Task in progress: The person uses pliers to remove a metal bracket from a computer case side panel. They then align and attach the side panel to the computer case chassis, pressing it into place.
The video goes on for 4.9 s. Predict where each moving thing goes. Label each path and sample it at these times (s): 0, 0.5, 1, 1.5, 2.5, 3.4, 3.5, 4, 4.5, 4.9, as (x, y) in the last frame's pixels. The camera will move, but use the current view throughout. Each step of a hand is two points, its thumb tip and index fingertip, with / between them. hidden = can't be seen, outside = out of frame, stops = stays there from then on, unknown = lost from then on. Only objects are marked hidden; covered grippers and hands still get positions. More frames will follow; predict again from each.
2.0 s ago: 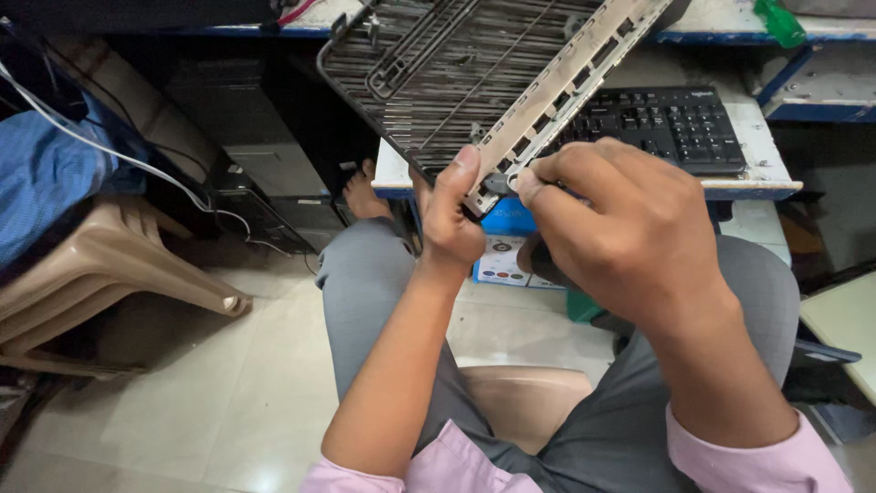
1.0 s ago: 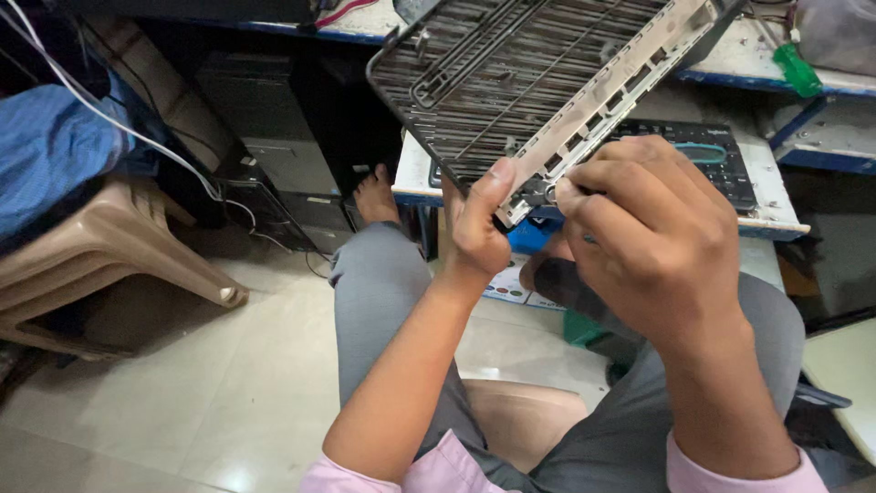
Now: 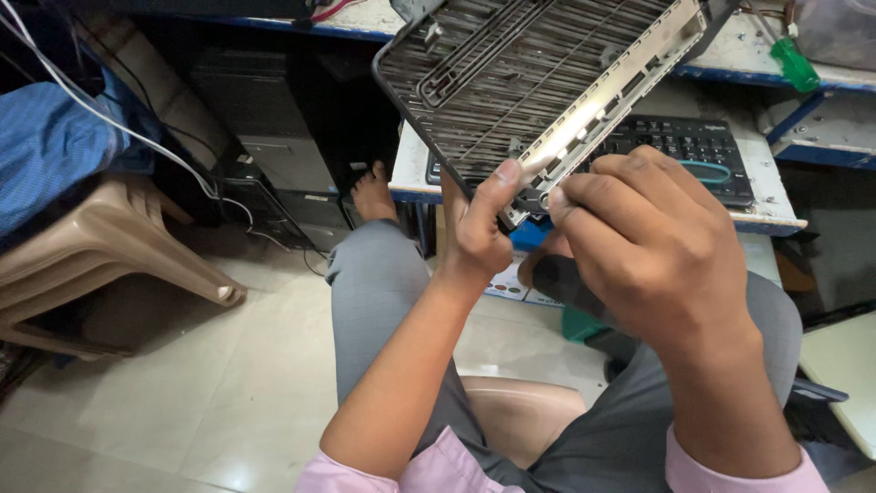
black ribbed case panel with metal bracket: (545, 66) (544, 66) (539, 67) (532, 65) (530, 79) outside outside outside outside outside
teal-handled pliers: (547, 203) (551, 204) (550, 207) (554, 206) (556, 216) (668, 160) (593, 192) (480, 243) (471, 246) (516, 260)
left hand: (514, 175)/(526, 155) (503, 176)/(514, 146) (507, 177)/(532, 161) (508, 178)/(530, 153) (514, 189)/(544, 168) (485, 176)/(509, 137) (466, 160)/(530, 144) (445, 138)/(520, 159) (442, 131)/(497, 155) (489, 160)/(536, 172)
right hand: (553, 235)/(563, 195) (542, 244)/(568, 205) (557, 237)/(563, 203) (556, 238)/(569, 203) (572, 217)/(569, 200) (638, 198)/(678, 224) (581, 248)/(627, 263) (504, 320)/(500, 310) (507, 302)/(470, 290) (515, 311)/(486, 288)

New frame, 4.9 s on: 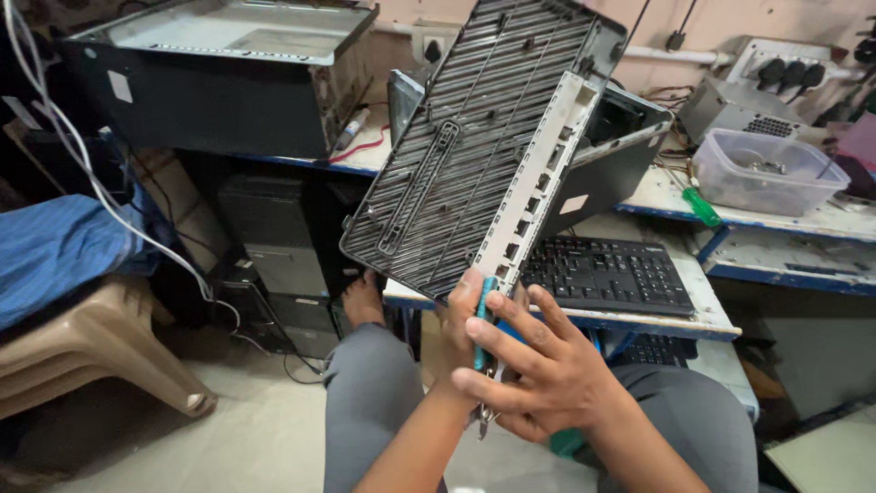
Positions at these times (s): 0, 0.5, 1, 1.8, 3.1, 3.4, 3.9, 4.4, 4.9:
black ribbed case panel with metal bracket: (489, 145) (533, 159) (487, 158) (488, 158) (490, 163) (491, 165) (493, 169) (502, 175) (509, 178)
teal-handled pliers: (485, 353) (613, 375) (540, 330) (528, 321) (527, 323) (525, 324) (517, 322) stops
left hand: (461, 272)/(499, 283) (517, 308)/(531, 280) (472, 285)/(477, 245) (465, 283)/(493, 255) (460, 282)/(481, 249) (462, 281)/(471, 247) (466, 289)/(456, 263) (460, 291)/(456, 256) (467, 286)/(474, 256)
right hand: (486, 400)/(461, 376) (547, 353)/(602, 347) (529, 321)/(533, 291) (528, 321)/(525, 293) (525, 321)/(522, 292) (524, 325)/(521, 297) (524, 329)/(519, 297) (523, 332)/(518, 299) (529, 340)/(519, 303)

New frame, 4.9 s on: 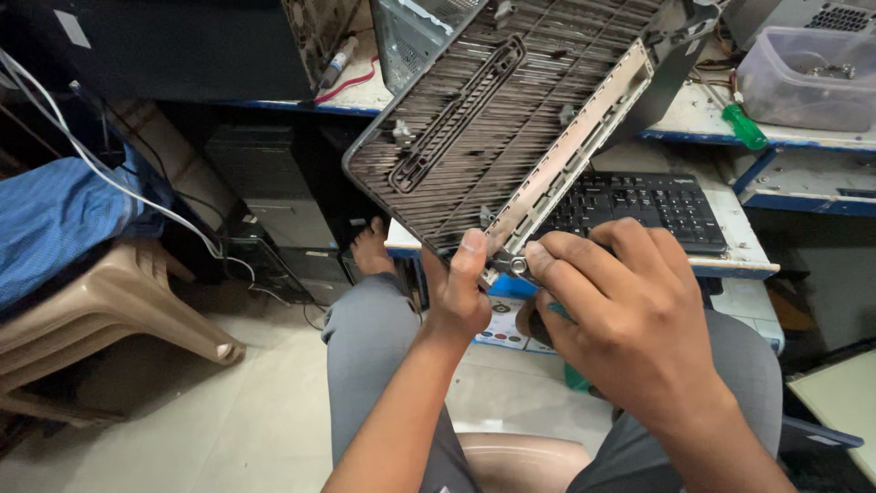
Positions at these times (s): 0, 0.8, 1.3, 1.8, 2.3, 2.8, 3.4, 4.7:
black ribbed case panel with metal bracket: (523, 105) (540, 113) (539, 112) (530, 104) (527, 102) (534, 106) stops
teal-handled pliers: (528, 277) (514, 262) (510, 259) (545, 269) (534, 272) (535, 275) stops
left hand: (475, 236)/(483, 202) (484, 226)/(486, 209) (489, 228)/(483, 210) (471, 226)/(466, 203) (481, 220)/(475, 192) stops
right hand: (547, 297)/(535, 257) (538, 278)/(527, 258) (536, 275)/(521, 248) (523, 267)/(532, 239) (523, 279)/(527, 251) (531, 291)/(528, 255) stops

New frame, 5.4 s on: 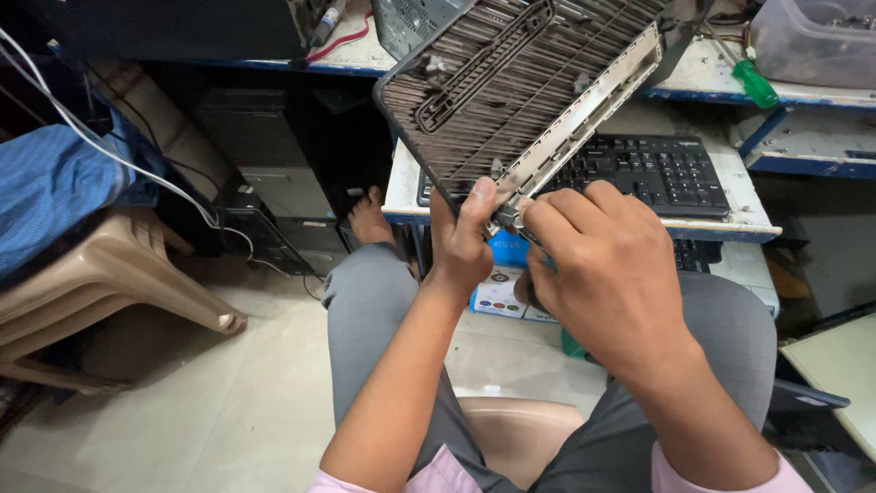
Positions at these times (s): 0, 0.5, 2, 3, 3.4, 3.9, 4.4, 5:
black ribbed case panel with metal bracket: (545, 66) (523, 61) (335, 39) (347, 45) (316, 43) (406, 52) (437, 48) (386, 92)
teal-handled pliers: (528, 236) (600, 197) (494, 249) (515, 239) (510, 232) (525, 222) (509, 216) (565, 252)
left hand: (483, 185)/(511, 171) (476, 190)/(488, 176) (355, 181)/(410, 161) (390, 193)/(442, 203) (386, 193)/(435, 182) (428, 194)/(457, 183) (409, 193)/(440, 174) (420, 217)/(472, 204)
right hand: (539, 245)/(530, 217) (571, 212)/(592, 184) (500, 283)/(500, 209) (513, 310)/(586, 161) (499, 296)/(604, 186) (566, 241)/(605, 150) (541, 250)/(580, 141) (602, 344)/(694, 179)

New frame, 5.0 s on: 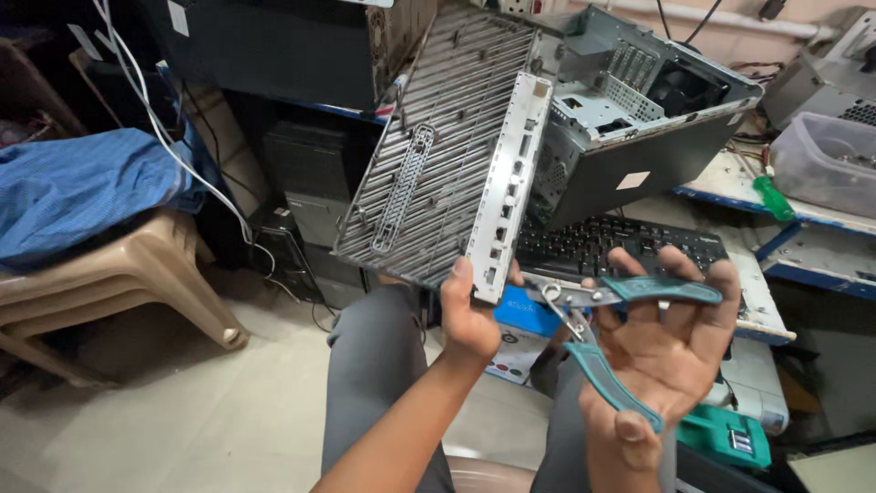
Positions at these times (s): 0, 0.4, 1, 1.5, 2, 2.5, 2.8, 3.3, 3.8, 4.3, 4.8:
black ribbed case panel with metal bracket: (448, 153) (465, 165) (472, 173) (444, 172) (462, 175) (470, 169) (474, 171) stops
teal-handled pliers: (597, 318) (596, 314) (610, 313) (576, 290) (600, 310) (599, 307) (588, 300) stops
left hand: (458, 265)/(507, 261) (489, 307)/(487, 293) (498, 299)/(537, 278) (480, 289)/(511, 273) (494, 298)/(532, 282) (498, 300)/(523, 286) (489, 293)/(517, 278) (486, 292)/(514, 275) (483, 295)/(512, 283) (492, 304)/(489, 304) (483, 291)/(516, 292)
right hand: (628, 405)/(718, 272) (654, 346)/(699, 248) (816, 361)/(714, 283) (701, 283)/(646, 205) (683, 349)/(677, 263) (685, 342)/(675, 259) (672, 315)/(653, 250) (670, 319)/(655, 256) (666, 311)/(649, 259) (666, 295)/(642, 272) (679, 310)/(650, 234)

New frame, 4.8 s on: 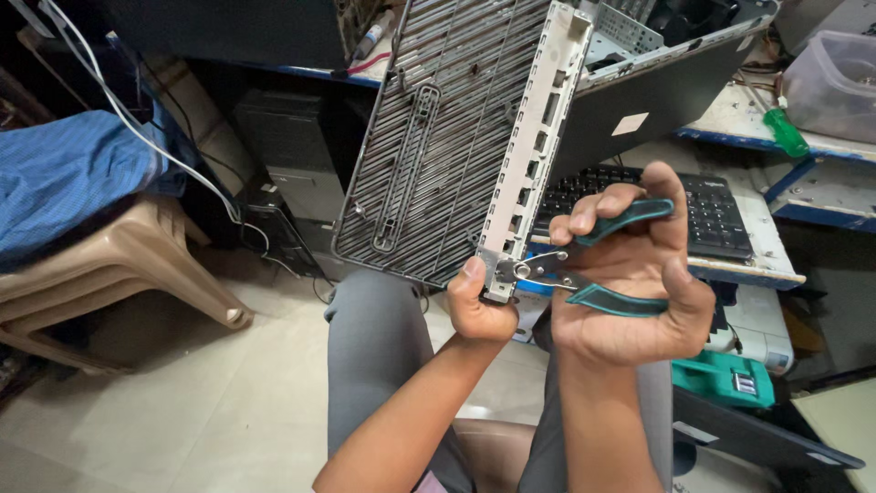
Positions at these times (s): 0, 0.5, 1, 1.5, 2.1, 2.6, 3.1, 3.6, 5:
black ribbed case panel with metal bracket: (460, 131) (463, 134) (471, 135) (478, 137) (510, 147) (518, 147) (547, 145) stops
teal-handled pliers: (578, 270) (577, 271) (578, 276) (578, 276) (604, 278) (599, 277) (599, 275) (594, 269) (585, 273)
left hand: (472, 263)/(506, 261) (495, 271)/(480, 271) (489, 275)/(492, 274) (495, 272)/(483, 270) (512, 280)/(506, 269) (500, 260)/(556, 253) (504, 255)/(549, 269) (521, 274)/(514, 261) (512, 268)/(526, 256)
right hand: (678, 276)/(644, 192) (670, 277)/(641, 208) (676, 289)/(651, 184) (679, 268)/(643, 222) (795, 294)/(692, 230) (766, 277)/(679, 234) (771, 276)/(681, 228) (748, 266)/(677, 221) (704, 269)/(672, 238)

